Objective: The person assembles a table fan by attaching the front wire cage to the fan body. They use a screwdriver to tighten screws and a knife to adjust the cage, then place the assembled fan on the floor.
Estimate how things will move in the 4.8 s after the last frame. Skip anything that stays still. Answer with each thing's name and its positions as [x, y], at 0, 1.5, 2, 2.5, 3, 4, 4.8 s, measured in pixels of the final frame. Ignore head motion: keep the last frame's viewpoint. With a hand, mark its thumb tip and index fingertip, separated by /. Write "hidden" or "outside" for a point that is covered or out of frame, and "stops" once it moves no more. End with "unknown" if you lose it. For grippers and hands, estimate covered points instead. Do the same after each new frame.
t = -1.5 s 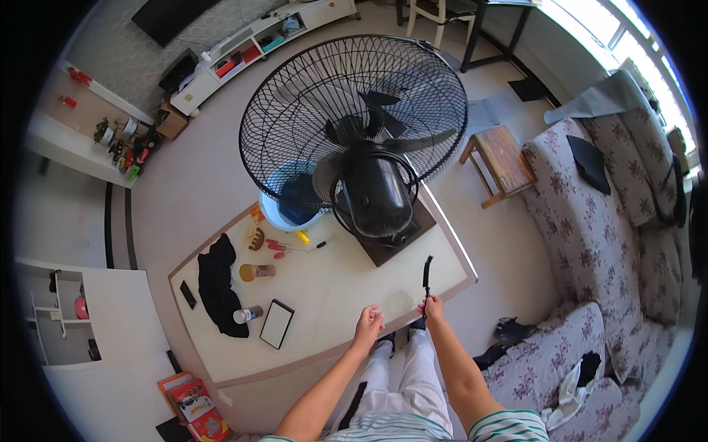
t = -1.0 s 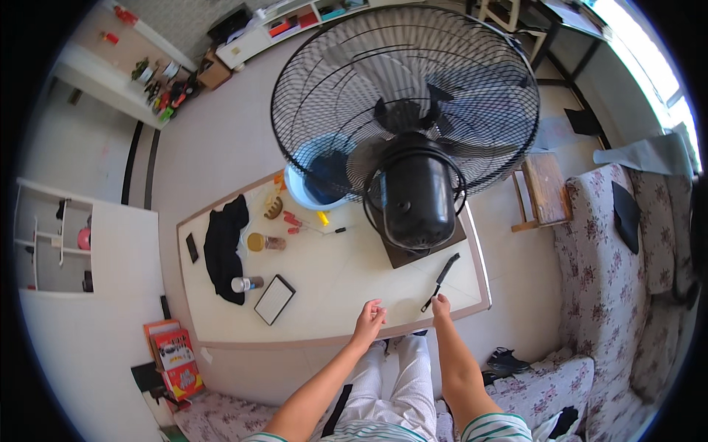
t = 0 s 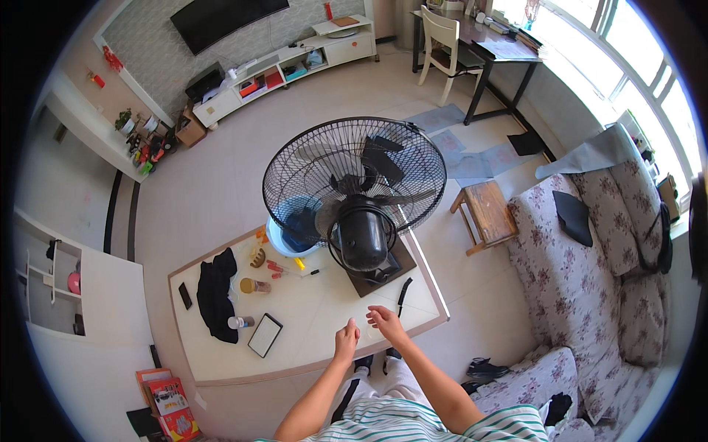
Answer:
red-handled screwdriver: [277, 264] [277, 264] [277, 264] [285, 266] [296, 304] [316, 326] [538, 229]
left hand: [350, 319]/[356, 339] [306, 315]/[292, 307] [306, 313]/[292, 304] [305, 322]/[292, 314] [304, 314]/[304, 307] [283, 305]/[294, 311] [466, 230]/[467, 227]
right hand: [372, 311]/[368, 308] [313, 302]/[315, 297] [302, 283]/[298, 275] [306, 277]/[302, 269] [308, 306]/[306, 306] [330, 331]/[332, 334] [528, 239]/[525, 242]

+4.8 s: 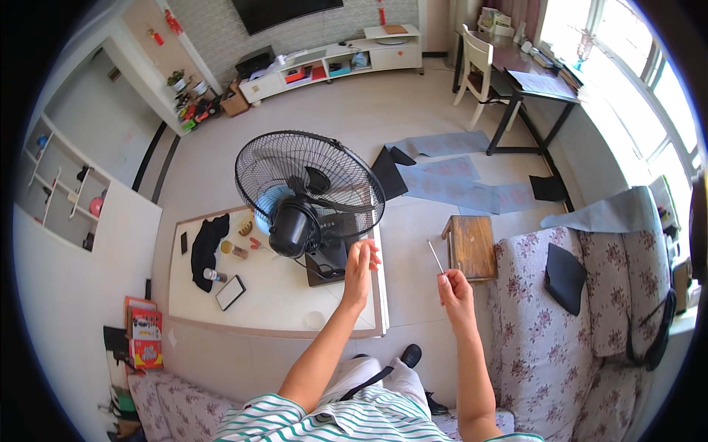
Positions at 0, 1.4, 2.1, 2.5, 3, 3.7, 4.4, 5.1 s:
red-handled screwdriver: [440, 266] [330, 117] [290, 114] [314, 107] [341, 104] [332, 94] [300, 108] [310, 131]
left hand: [362, 244]/[373, 244] [352, 164]/[338, 158] [348, 159]/[334, 154] [349, 121]/[331, 120] [352, 114]/[339, 116] [337, 99]/[331, 109] [351, 163]/[351, 168] [351, 171]/[346, 175]
right hand: [439, 276]/[439, 279] [339, 114]/[339, 116] [300, 108]/[297, 112] [316, 110]/[316, 115] [345, 111]/[346, 115] [334, 100]/[332, 103] [301, 116]/[293, 116] [306, 139]/[301, 138]

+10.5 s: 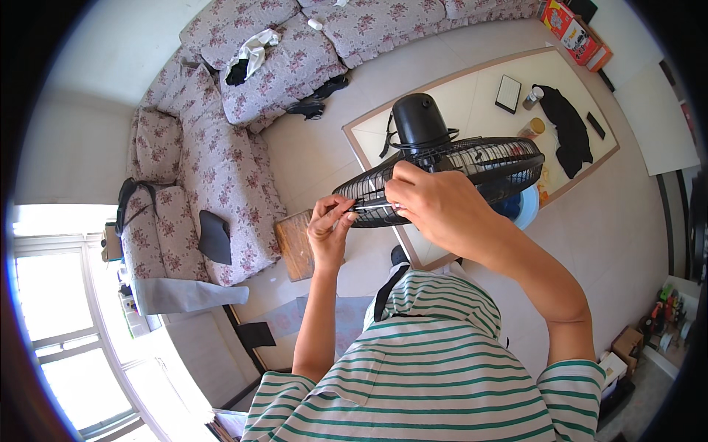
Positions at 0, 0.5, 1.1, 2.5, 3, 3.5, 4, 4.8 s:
right hand: [401, 208]/[408, 201] [404, 208]/[408, 200] [404, 210]/[412, 203] [406, 210]/[414, 204] [408, 216]/[409, 207] [390, 213]/[409, 207] [394, 192]/[414, 193] [396, 214]/[413, 206]

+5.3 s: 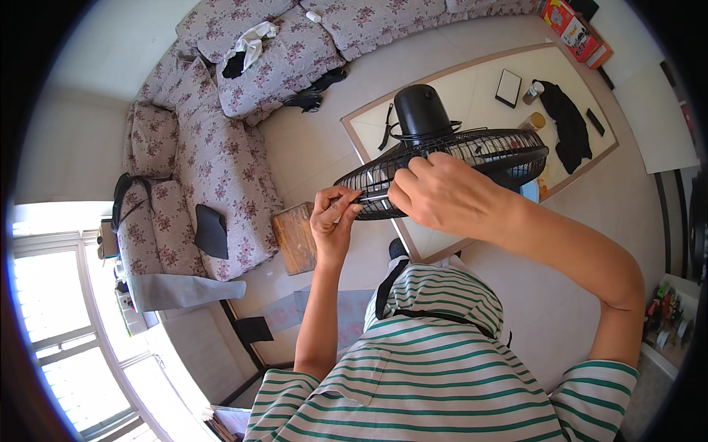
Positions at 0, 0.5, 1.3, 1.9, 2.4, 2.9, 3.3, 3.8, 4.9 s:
red-handled screwdriver: [383, 200] [391, 193] [385, 196] [392, 187] [385, 192] [389, 188] [386, 195] [391, 193] [382, 195]
right hand: [417, 195]/[419, 191] [399, 192]/[416, 182] [415, 197]/[418, 191] [406, 186]/[426, 178] [413, 195]/[417, 190] [403, 192]/[427, 175] [407, 199]/[419, 193] [406, 195]/[423, 184] [405, 202]/[416, 189]

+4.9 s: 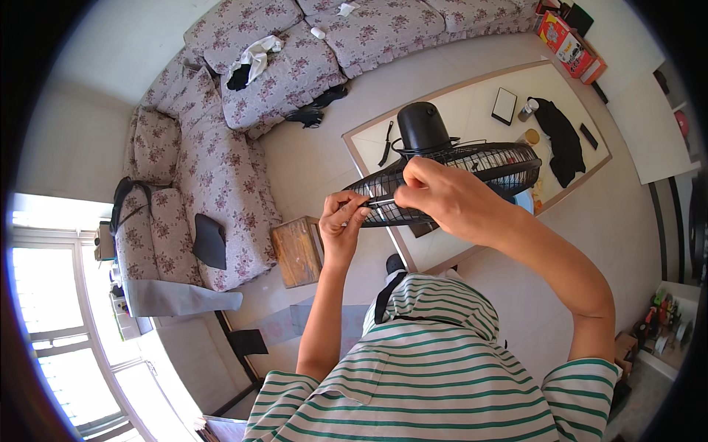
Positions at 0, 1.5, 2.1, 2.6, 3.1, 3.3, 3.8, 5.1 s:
red-handled screwdriver: [388, 201] [396, 198] [400, 196] [401, 195] [393, 199] [396, 198] [387, 202] [395, 197]
right hand: [409, 208]/[419, 196] [413, 205]/[423, 198] [411, 203]/[427, 196] [412, 200]/[427, 190] [417, 202]/[421, 198] [418, 196]/[419, 188] [413, 203]/[417, 199] [421, 200]/[422, 191]

